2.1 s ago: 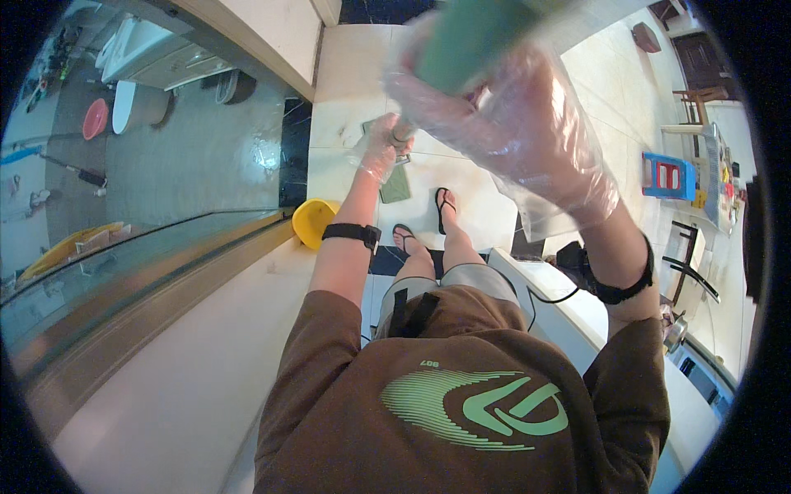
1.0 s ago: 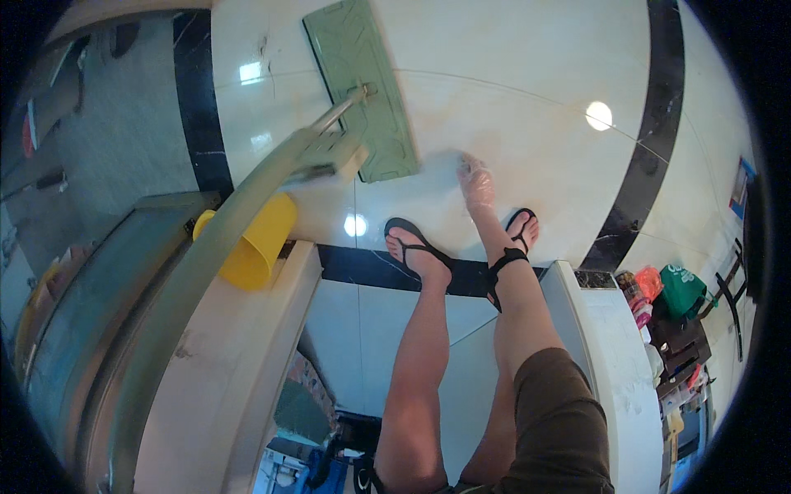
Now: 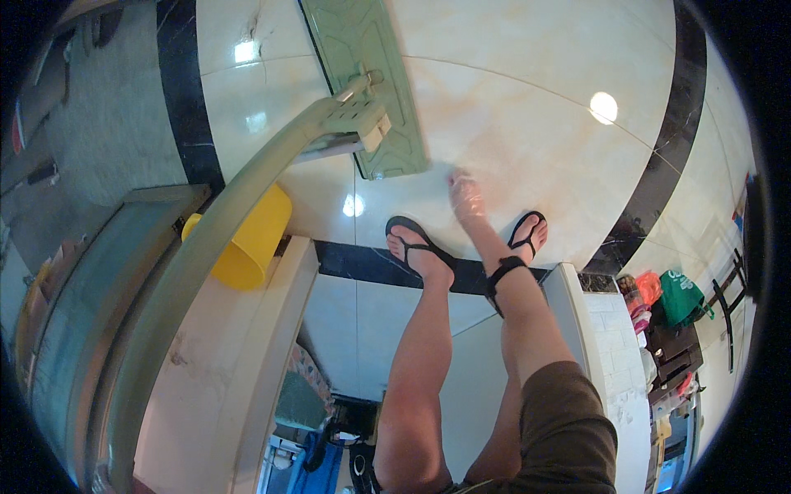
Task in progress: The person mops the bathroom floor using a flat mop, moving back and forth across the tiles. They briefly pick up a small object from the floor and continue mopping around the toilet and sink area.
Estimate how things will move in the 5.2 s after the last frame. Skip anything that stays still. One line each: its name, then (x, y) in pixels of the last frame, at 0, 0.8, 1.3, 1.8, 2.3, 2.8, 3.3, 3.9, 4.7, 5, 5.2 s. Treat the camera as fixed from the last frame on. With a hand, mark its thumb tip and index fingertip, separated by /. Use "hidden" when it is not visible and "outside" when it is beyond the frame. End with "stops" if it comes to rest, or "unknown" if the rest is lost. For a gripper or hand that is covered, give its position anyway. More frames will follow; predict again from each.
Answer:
green flat mop: (245, 188) (231, 216) (136, 434) hidden hidden hidden outside hidden hidden hidden hidden
left hand: (96, 462)/(109, 480) (105, 476)/(95, 453) (93, 446)/(103, 434) unknown
right hand: (449, 180)/(451, 180) (539, 157)/(529, 157) (625, 473)/(641, 425) unknown

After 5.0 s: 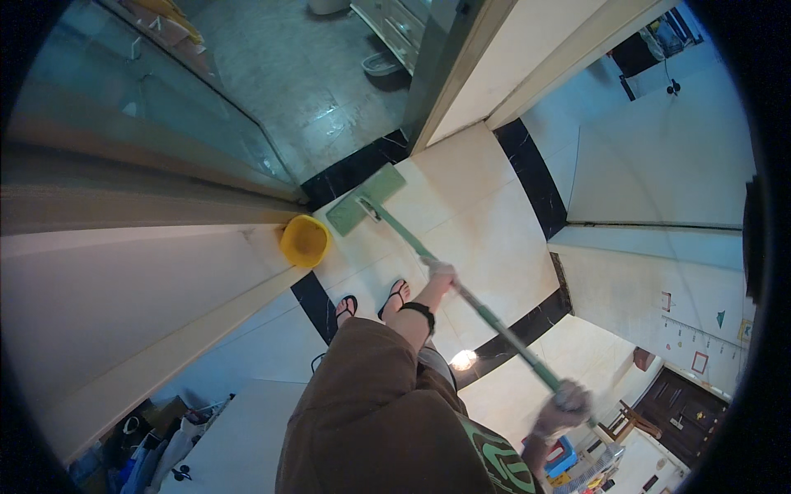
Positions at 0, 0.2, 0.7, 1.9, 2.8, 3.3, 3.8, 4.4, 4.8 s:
green flat mop: (460, 289) (428, 278) (414, 290) (334, 127) (397, 107) (362, 33) (323, 38) (337, 49) (325, 64)
left hand: (450, 252)/(451, 259) (415, 241)/(420, 250) (407, 253)/(408, 261) (341, 146)/(339, 145) (434, 153)/(425, 154) (377, 60)/(375, 58) (342, 62)/(341, 63) (366, 88)/(367, 86) (342, 87)/(343, 86)
right hand: (587, 391)/(574, 405) (538, 392)/(526, 397) (539, 400)/(508, 386) (362, 133)/(370, 130) (505, 106)/(515, 121) outside outside outside outside/(358, 23)

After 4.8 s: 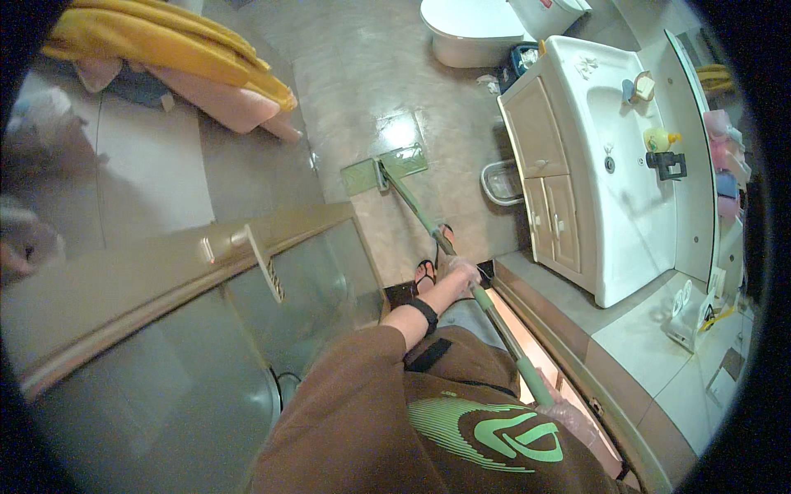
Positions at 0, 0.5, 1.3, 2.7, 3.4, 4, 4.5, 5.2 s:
green flat mop: (478, 294) (445, 155) (488, 143) outside outside outside outside outside
left hand: (471, 260)/(473, 261) (438, 146)/(440, 148) (487, 154)/(489, 155) outside outside (54, 69)/(50, 77) unknown
right hand: (544, 414)/(537, 388) (534, 219)/(513, 208) (604, 191)/(579, 143) outside outside outside outside outside

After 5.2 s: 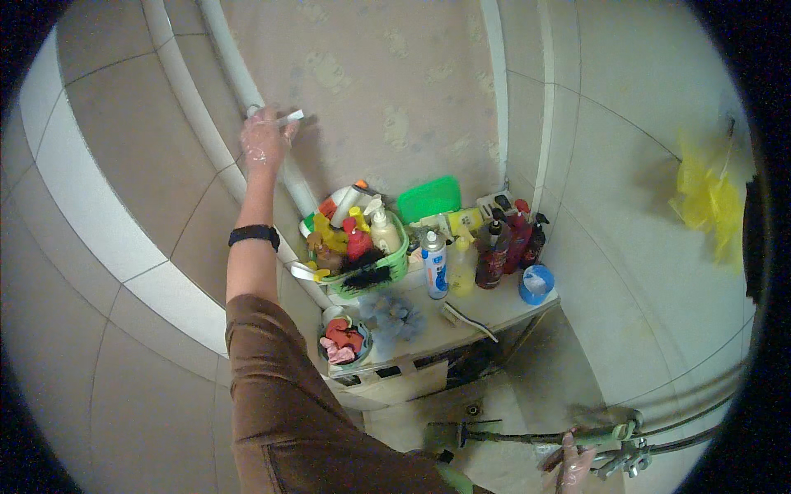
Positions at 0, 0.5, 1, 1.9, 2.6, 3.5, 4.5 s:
green flat mop: (534, 438) (511, 419) (516, 419) (521, 439) (543, 468) outside hidden
white window handle: (279, 117) (249, 97) (248, 90) (235, 108) (240, 128) stops
left hand: (290, 118)/(272, 116) (261, 98)/(251, 91) (257, 94)/(251, 92) (244, 106)/(239, 109) (328, 128)/(315, 116) outside unknown
right hand: (566, 436)/(557, 457) (547, 412)/(538, 432) (533, 421)/(541, 415) (531, 439)/(541, 435) (552, 477)/(563, 472) unknown

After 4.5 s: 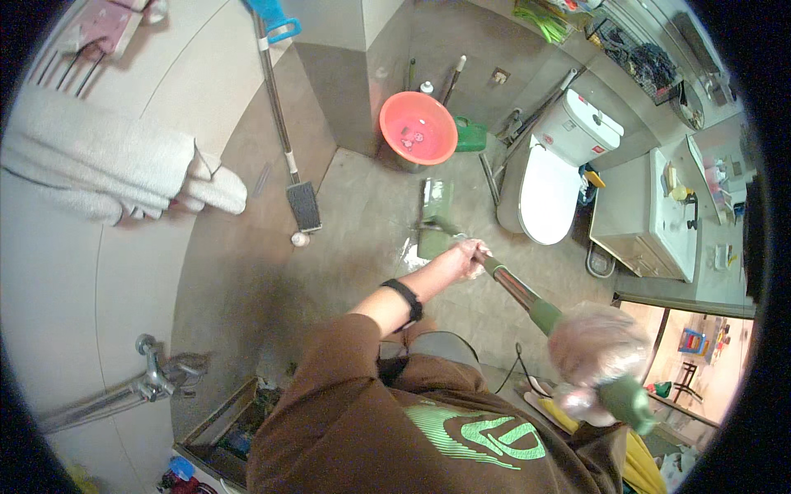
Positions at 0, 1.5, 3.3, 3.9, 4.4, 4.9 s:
green flat mop: (492, 266) (429, 290) (366, 362) (394, 436) (365, 448) (321, 433)
left hand: (482, 243)/(478, 247) (418, 284)/(416, 284) (348, 348)/(347, 348) (389, 378)/(379, 384) (367, 419)/(369, 421) (333, 409)/(336, 410)
right hand: (555, 396)/(578, 387) (547, 336)/(551, 347) (400, 361)/(401, 359) (463, 493)/(456, 482) (376, 472)/(365, 473) (295, 442)/(292, 450)

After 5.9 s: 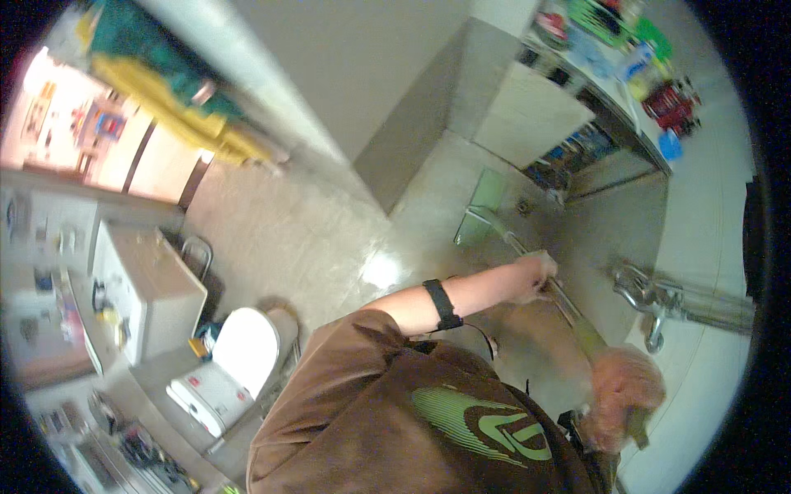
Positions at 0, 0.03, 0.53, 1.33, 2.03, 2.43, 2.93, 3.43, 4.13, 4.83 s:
green flat mop: (554, 289) (548, 293) (358, 365) (305, 327) (420, 314) (480, 309) (470, 282) (502, 336) (506, 277) (553, 306)
left hand: (549, 292)/(547, 287) (545, 296)/(543, 290) (396, 342)/(392, 329) (336, 310)/(326, 298) (429, 296)/(422, 288) (479, 288)/(477, 283) (488, 262)/(485, 267) (500, 300)/(499, 306) (489, 257)/(484, 260) (531, 298)/(532, 297)
right hand: (606, 404)/(605, 404) (604, 413)/(601, 414) (369, 487)/(379, 482) (307, 387)/(305, 389) (456, 385)/(477, 381) (503, 393)/(501, 380) (419, 353)/(428, 344) (468, 482)/(482, 479) (501, 367)/(517, 369) (615, 415)/(586, 381)

